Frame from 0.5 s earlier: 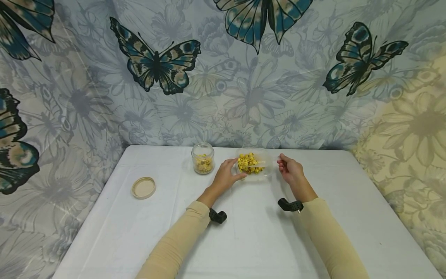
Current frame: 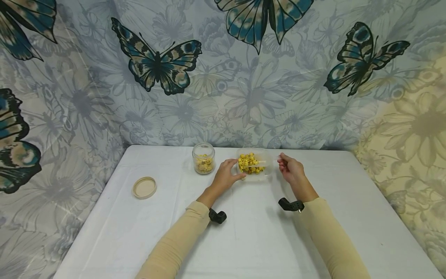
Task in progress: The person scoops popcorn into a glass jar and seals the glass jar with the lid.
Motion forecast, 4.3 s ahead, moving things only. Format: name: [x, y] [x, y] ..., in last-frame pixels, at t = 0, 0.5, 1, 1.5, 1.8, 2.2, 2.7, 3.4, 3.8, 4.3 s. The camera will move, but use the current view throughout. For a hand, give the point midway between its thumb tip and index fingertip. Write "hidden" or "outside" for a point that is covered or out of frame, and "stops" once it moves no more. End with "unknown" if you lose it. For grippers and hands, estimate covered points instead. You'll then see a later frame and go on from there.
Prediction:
clear plastic scoop: [260, 161] [259, 161] [258, 157] [258, 153] [256, 150] [253, 148] [247, 145] [236, 142] [230, 142] [228, 143]
left hand: [248, 167] [248, 167] [246, 166] [244, 163] [245, 160] [242, 156] [236, 151] [222, 148] [214, 148] [207, 153]
right hand: [288, 154] [286, 153] [285, 152] [284, 147] [283, 143] [281, 140] [274, 137] [263, 134] [257, 135] [253, 134]

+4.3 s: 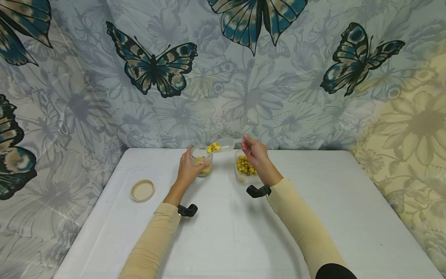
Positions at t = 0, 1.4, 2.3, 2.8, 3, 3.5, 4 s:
clear plastic scoop: [225, 144] [218, 139] [216, 139] [218, 140] [219, 140] [220, 140] [222, 138]
right hand: [250, 136] [234, 122] [232, 124] [236, 124] [237, 126] [240, 127] [246, 126]

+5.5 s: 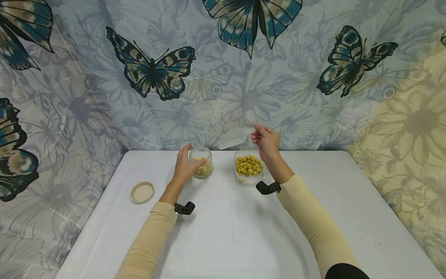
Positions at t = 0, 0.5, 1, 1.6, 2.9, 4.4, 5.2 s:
clear plastic scoop: [234, 137] [242, 139] [248, 143] [255, 147] [263, 158] [254, 165] [254, 164]
left hand: [204, 151] [211, 149] [223, 153] [231, 157] [243, 167] stops
right hand: [262, 125] [270, 127] [275, 130] [281, 134] [284, 143] [274, 156] [277, 158]

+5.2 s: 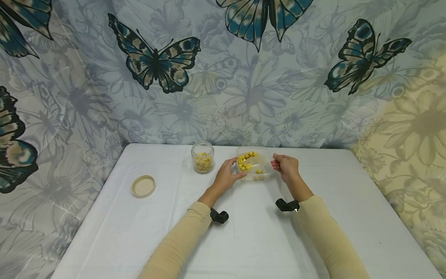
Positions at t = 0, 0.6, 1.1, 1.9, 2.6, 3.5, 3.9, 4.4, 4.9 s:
clear plastic scoop: [257, 161] [257, 161] [258, 161] [260, 161] [261, 160] [260, 158] [260, 155] [258, 153] [255, 150]
right hand: [280, 155] [279, 154] [282, 156] [286, 156] [288, 155] [288, 152] [287, 150] [285, 146] [282, 143]

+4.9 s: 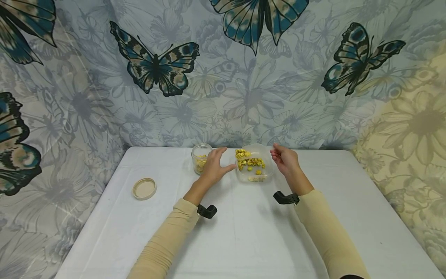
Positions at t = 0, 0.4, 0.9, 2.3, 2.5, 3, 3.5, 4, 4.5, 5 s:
clear plastic scoop: [254, 151] [250, 148] [246, 146] [227, 143] [226, 144] [223, 141] [217, 140] [219, 140] [222, 142] [224, 142]
left hand: [237, 157] [235, 154] [228, 151] [208, 151] stops
right hand: [280, 144] [277, 142] [273, 140] [253, 137] [251, 137] [246, 131] [236, 127] [241, 128] [245, 131] [247, 132]

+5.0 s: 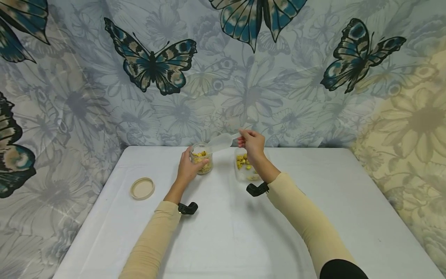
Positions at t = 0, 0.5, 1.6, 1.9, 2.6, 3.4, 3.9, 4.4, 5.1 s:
clear plastic scoop: [222, 141] [223, 141] [227, 137] [232, 136] [243, 136] [257, 136] [263, 138] [267, 142] [267, 148]
right hand: [246, 130] [247, 131] [254, 125] [259, 124] [270, 124] [287, 125] [290, 128] [294, 130] [289, 133]

